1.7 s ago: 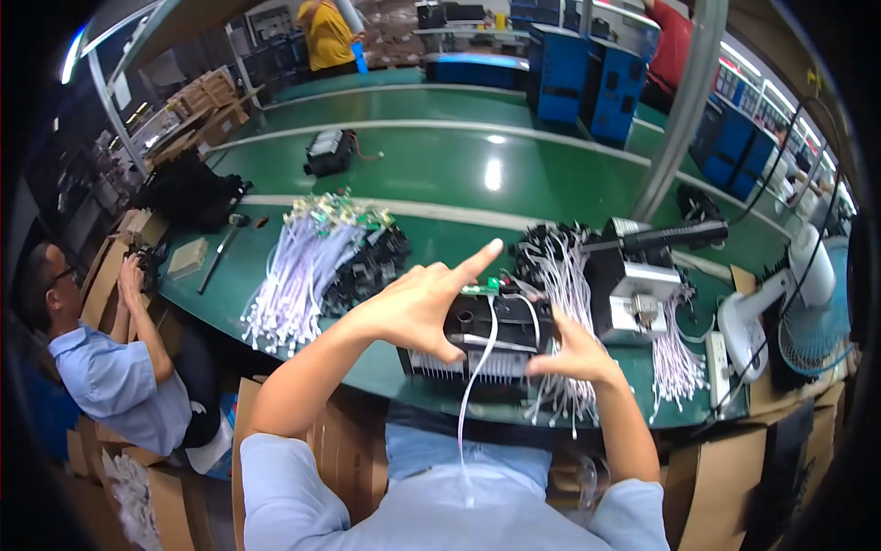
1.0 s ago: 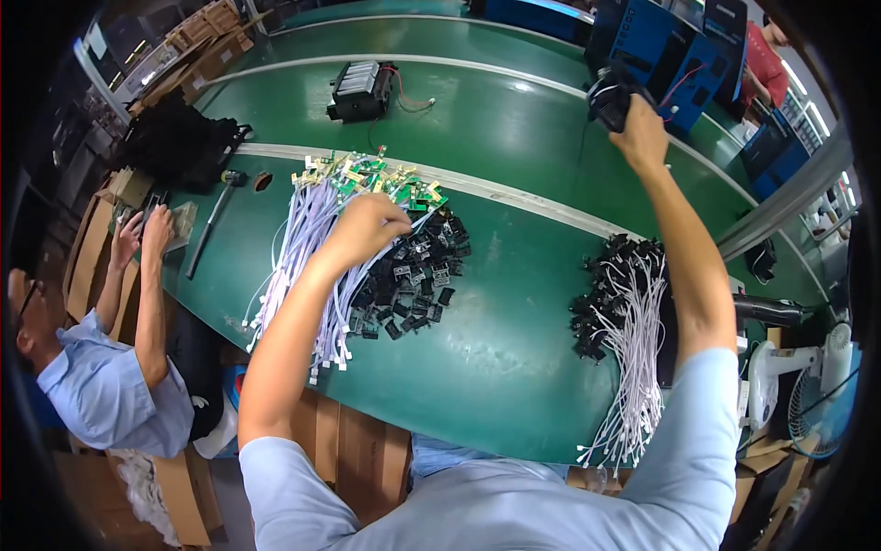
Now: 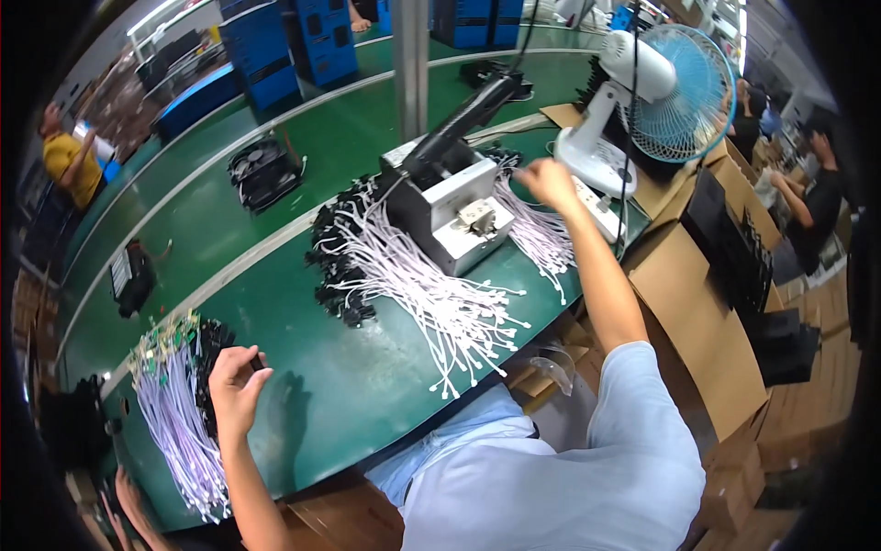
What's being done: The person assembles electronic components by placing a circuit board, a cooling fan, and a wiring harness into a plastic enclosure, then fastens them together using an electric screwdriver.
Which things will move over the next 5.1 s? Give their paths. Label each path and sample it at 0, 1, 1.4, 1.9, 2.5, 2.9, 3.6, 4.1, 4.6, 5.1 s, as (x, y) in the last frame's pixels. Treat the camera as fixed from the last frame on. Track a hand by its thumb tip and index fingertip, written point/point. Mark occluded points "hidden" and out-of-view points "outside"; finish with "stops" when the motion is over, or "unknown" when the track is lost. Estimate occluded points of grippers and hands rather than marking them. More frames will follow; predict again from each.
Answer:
small black plastic clip: (257, 361) (330, 343) (333, 356) (337, 371) (341, 388) (365, 385) (370, 378) (389, 378) (409, 377) (430, 376)
white wire with black switch: hidden (584, 141) (430, 321) (341, 420) (354, 383) (344, 392) (328, 422) (316, 443) (311, 429) (364, 419)
left hand: (266, 372)/(256, 350) (339, 353)/(331, 324) (383, 339)/(348, 315) (322, 430)/(310, 429) (349, 397)/(339, 382) (369, 398)/(348, 365) (367, 393)/(363, 351) (378, 394)/(378, 367) (379, 388)/(374, 359) (285, 313)/(239, 263)
right hand: (520, 169)/(529, 170) (580, 117)/(575, 127) (401, 332)/(394, 323) (383, 397)/(377, 380) (398, 394)/(379, 376) (405, 403)/(381, 382) (403, 405)/(371, 387) (405, 398)/(383, 385) (405, 394)/(383, 379) (430, 391)/(446, 371)

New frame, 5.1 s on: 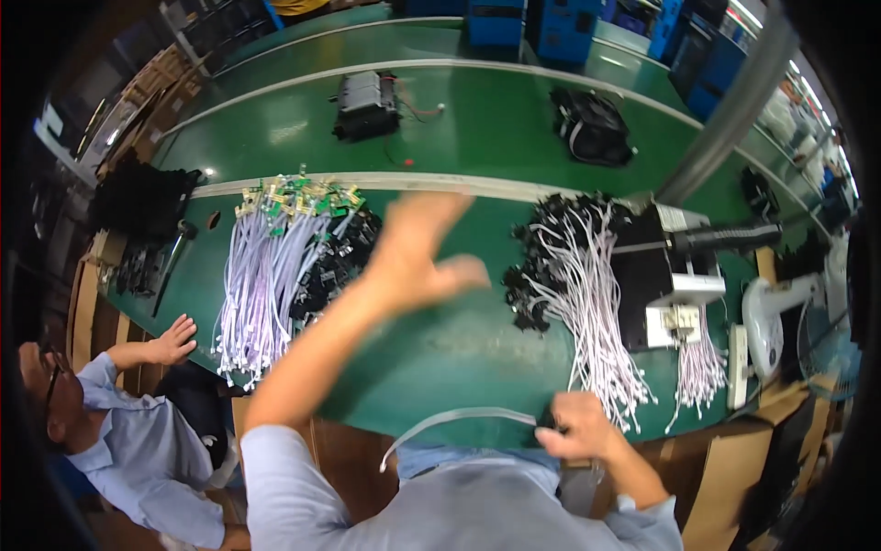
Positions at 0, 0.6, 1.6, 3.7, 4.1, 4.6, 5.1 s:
black plastic enclosure with heat sink: (366, 106) (376, 104) (509, 413) (537, 425) (544, 420) (491, 428) (445, 404)
small black plastic clip: (548, 420) (603, 387) (617, 353) (531, 370) (534, 367) (549, 365) (547, 356)
white wire with black switch: (461, 413) (533, 393) (594, 383) (529, 371) (529, 373) hidden hidden
left hand: (467, 275)/(458, 195) (367, 102)/(359, 105) (444, 398)/(491, 341) (478, 423)/(518, 378) (483, 421)/(520, 376) (494, 420)/(525, 371) (258, 217)/(269, 213)
right hand: (539, 432)/(564, 425) (594, 400)/(592, 376) (626, 369)/(627, 324) (530, 385)/(536, 354) (528, 388)/(542, 373) (550, 379)/(551, 349) (548, 371)/(551, 341)

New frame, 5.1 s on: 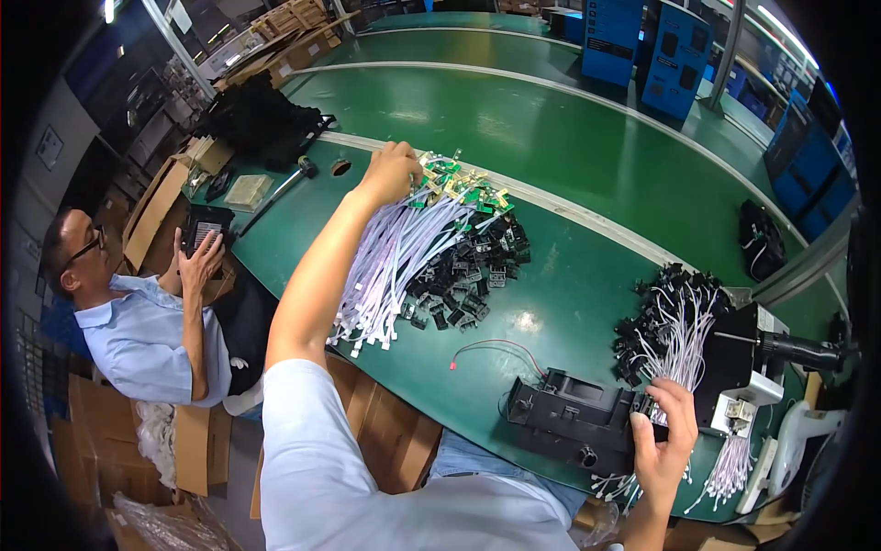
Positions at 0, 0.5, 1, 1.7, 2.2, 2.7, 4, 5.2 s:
black plastic enclosure with heat sink: (575, 417) (576, 417) (579, 411) (587, 409) (605, 425) (604, 428) hidden (608, 428)
small black plastic clip: (644, 405) (644, 400) (642, 386) (634, 382) (639, 387) (637, 389) hidden hidden
green circuit board with ribbon cable: hidden (415, 163) (354, 127) (409, 277) (627, 387) (625, 395) hidden (632, 395)
black electric screwdriver: (801, 351) (801, 351) (801, 351) (801, 351) (801, 351) (801, 351) (810, 446) (802, 340)
left hand: (405, 181)/(417, 182) (398, 196)/(407, 189) (337, 134)/(342, 131) (322, 291)/(348, 267) (598, 402)/(618, 400) (595, 404)/(619, 398) unknown
right hand: (640, 418)/(652, 393) (639, 413)/(653, 388) (643, 402)/(652, 379) (637, 395)/(646, 370) (637, 400)/(646, 374) (682, 395)/(696, 360) unknown

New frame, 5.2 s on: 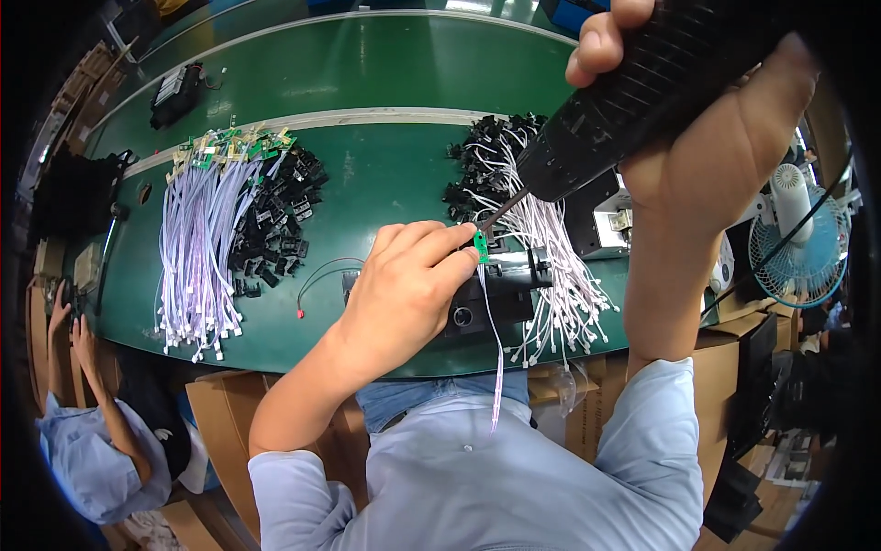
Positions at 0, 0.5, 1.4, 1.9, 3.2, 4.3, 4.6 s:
black plastic enclosure with heat sink: (475, 292) (477, 294) (478, 289) (473, 293) (477, 286) (469, 255) (471, 12)
white wire with black switch: (515, 252) (514, 255) (513, 253) hidden (518, 234) (532, 227) (510, 20)
green circuit board with ribbon cable: (480, 247) (481, 248) (481, 246) (478, 247) (470, 239) (450, 174) outside
black electric screwdriver: (647, 90) (665, 108) (622, 88) (605, 97) (667, 136) (672, 144) (672, 144)
left hand: (451, 275)/(469, 255) (449, 276)/(468, 256) (449, 274)/(471, 254) (445, 278)/(467, 254) (448, 255)/(450, 188) (417, 289)/(464, 91) (303, 67)/outside

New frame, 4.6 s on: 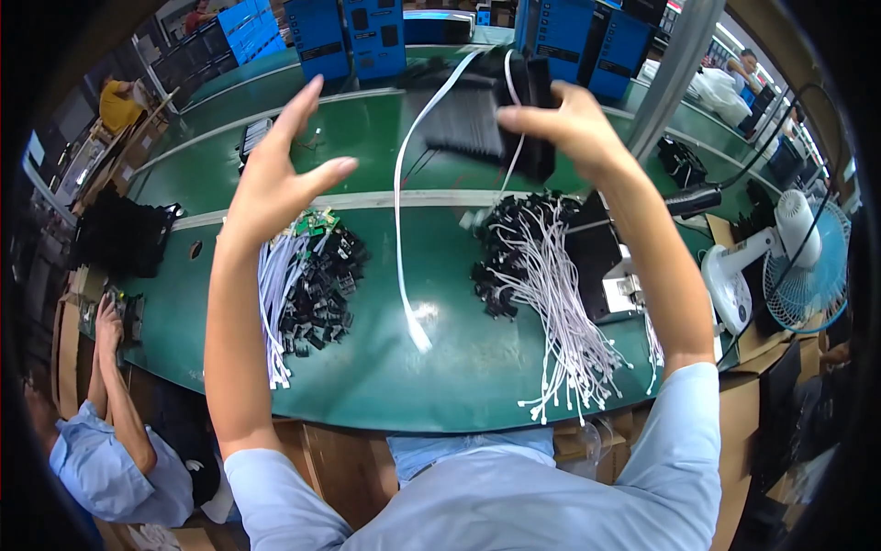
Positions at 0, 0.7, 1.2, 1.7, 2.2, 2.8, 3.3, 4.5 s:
black plastic enclosure with heat sink: (485, 113) (466, 116) (501, 129) stops
small black plastic clip: hidden hidden hidden (384, 307) (393, 280) (432, 295) (496, 361) (431, 369)
white wire with black switch: hidden hidden hidden hidden (666, 270) (719, 265) (534, 388) (428, 397)
left hand: (348, 173)/(321, 91) (338, 248)/(337, 243) (369, 253)/(362, 244) (377, 304)/(381, 298) (386, 271)/(393, 259) (429, 293)/(434, 278) (503, 364)/(498, 350) (432, 379)/(425, 368)
right hand: (505, 123)/(519, 101) (473, 141)/(471, 103) (636, 192)/(641, 173) (651, 285)/(659, 288) (661, 273)/(664, 274) (719, 265)/(717, 265) (504, 391)/(506, 382) (483, 377)/(489, 360)

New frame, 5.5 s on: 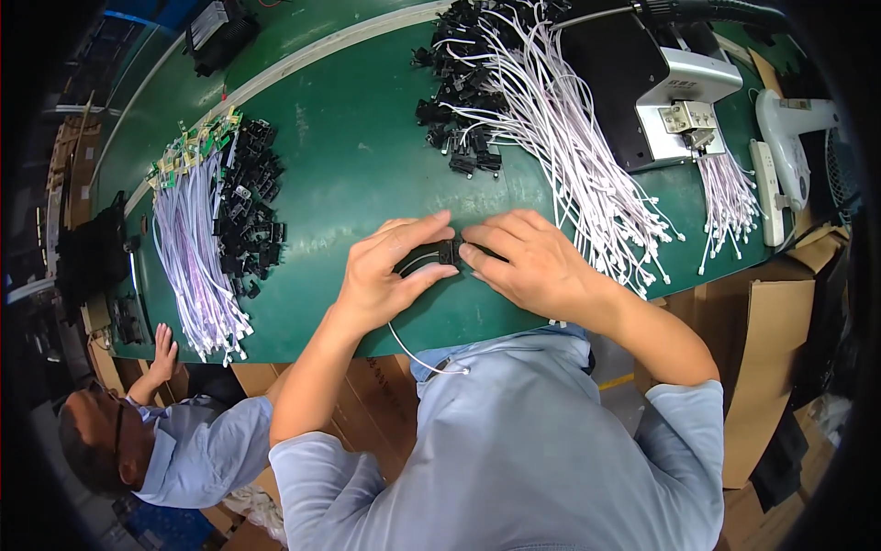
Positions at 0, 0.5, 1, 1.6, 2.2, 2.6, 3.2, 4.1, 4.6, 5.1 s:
black plastic enclosure with heat sink: (220, 33) (220, 33) (220, 33) (220, 33) (261, 13) (259, 5) (226, 140) (407, 293) (401, 302) (397, 267)
small black plastic clip: (446, 252) (449, 250) (460, 246) (474, 252) (628, 276) (640, 136) (583, 147) (427, 194) (434, 191) (415, 152)
white wire with black switch: (392, 328) (397, 329) (407, 341) (423, 373) (521, 298) (597, 248) (511, 328) (470, 250) (438, 191) (428, 148)
left hand: (445, 266)/(442, 218) (450, 266)/(431, 193) (445, 261)/(473, 196) (474, 274)/(456, 223) (228, 20)/(227, 41) (249, 10)/(236, 15) (136, 261)/(128, 95) (389, 316)/(393, 231) (396, 325)/(399, 214) (391, 308)/(394, 171)
right hand: (484, 268)/(470, 250) (485, 272)/(469, 249) (491, 271)/(455, 254) (460, 273)/(481, 252) (614, 315)/(594, 268) (672, 123)/(633, 143) (377, 187)/(370, 225) (459, 206)/(429, 148) (444, 215)/(445, 164) (435, 171)/(427, 132)

